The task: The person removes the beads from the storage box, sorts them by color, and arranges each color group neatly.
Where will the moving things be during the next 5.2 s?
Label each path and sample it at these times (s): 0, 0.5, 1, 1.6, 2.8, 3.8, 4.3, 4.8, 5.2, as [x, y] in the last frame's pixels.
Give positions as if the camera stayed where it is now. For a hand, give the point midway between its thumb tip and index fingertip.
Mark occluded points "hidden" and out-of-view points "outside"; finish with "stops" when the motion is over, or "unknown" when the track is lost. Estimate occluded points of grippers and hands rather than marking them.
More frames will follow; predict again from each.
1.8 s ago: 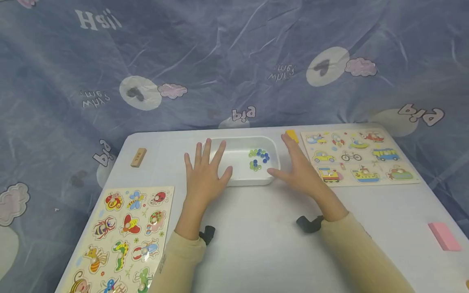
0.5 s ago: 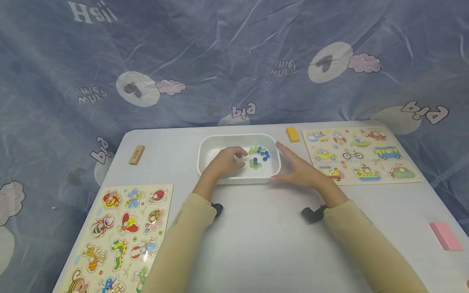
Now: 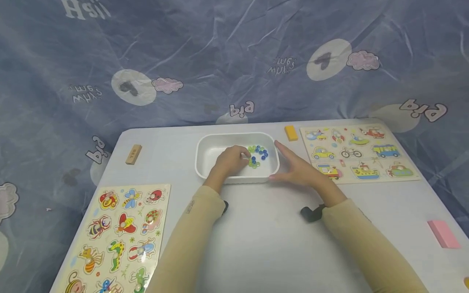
green glass bead: hidden [246, 155] [242, 148] [190, 178] [196, 195] stops
left hand: [255, 160] [255, 159] [248, 150] [197, 180] [202, 197] [212, 166] [246, 159] [255, 161] [256, 162]

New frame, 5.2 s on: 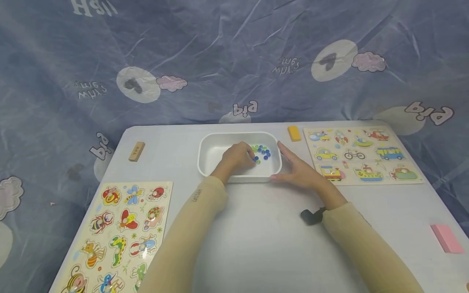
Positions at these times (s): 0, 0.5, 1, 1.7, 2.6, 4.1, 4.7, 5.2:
blue glass bead: [254, 160] [254, 160] [246, 157] [227, 150] [198, 219] [193, 230] stops
left hand: [259, 162] [259, 162] [262, 156] [233, 153] [204, 221] [198, 233] [205, 196] [243, 161]

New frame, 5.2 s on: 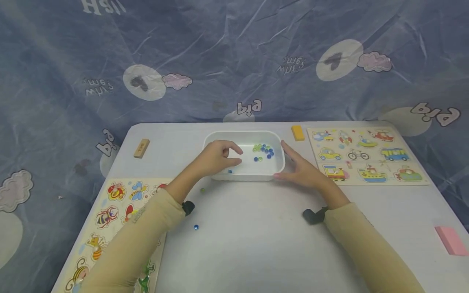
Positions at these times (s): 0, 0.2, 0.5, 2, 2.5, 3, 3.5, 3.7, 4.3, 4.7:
blue glass bead: [256, 160] [256, 160] [256, 160] [261, 150] [243, 153] [219, 188] [209, 219] [207, 223] stops
left hand: [246, 159] [257, 155] [259, 156] [266, 151] [250, 156] [225, 192] [215, 223] [213, 227] stops

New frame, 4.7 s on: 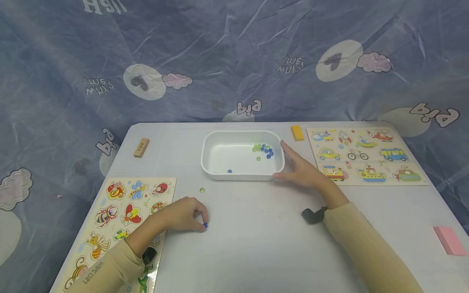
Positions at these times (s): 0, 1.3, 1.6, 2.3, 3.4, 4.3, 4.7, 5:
blue glass bead: [229, 171] [229, 171] [229, 171] [229, 171] [235, 163] [232, 182] [223, 213] [220, 218]
left hand: [210, 229] [220, 178] [223, 164] [234, 167] [241, 164] [236, 184] [227, 214] [224, 220]

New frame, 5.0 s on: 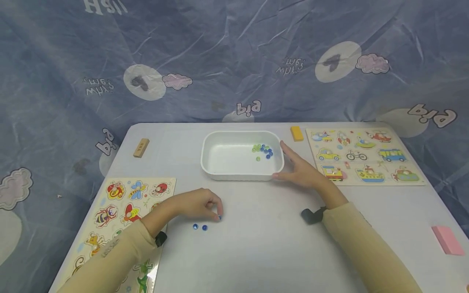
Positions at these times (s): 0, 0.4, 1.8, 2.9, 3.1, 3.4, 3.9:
left hand: [224, 220] [223, 224] [223, 223] [257, 154] [261, 154] [264, 156] [264, 159]

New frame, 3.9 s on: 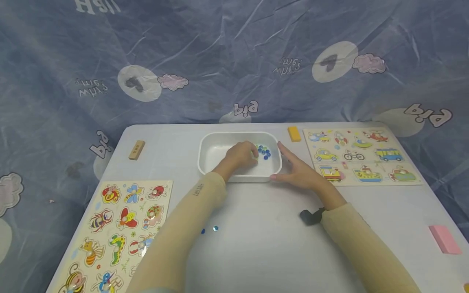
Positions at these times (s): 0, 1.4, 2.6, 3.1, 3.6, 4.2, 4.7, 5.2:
green glass bead: [256, 158] [238, 152] [208, 193] [208, 194] stops
left hand: [262, 160] [243, 154] [214, 195] [214, 195] [213, 196] [206, 192] [210, 177] [245, 149]

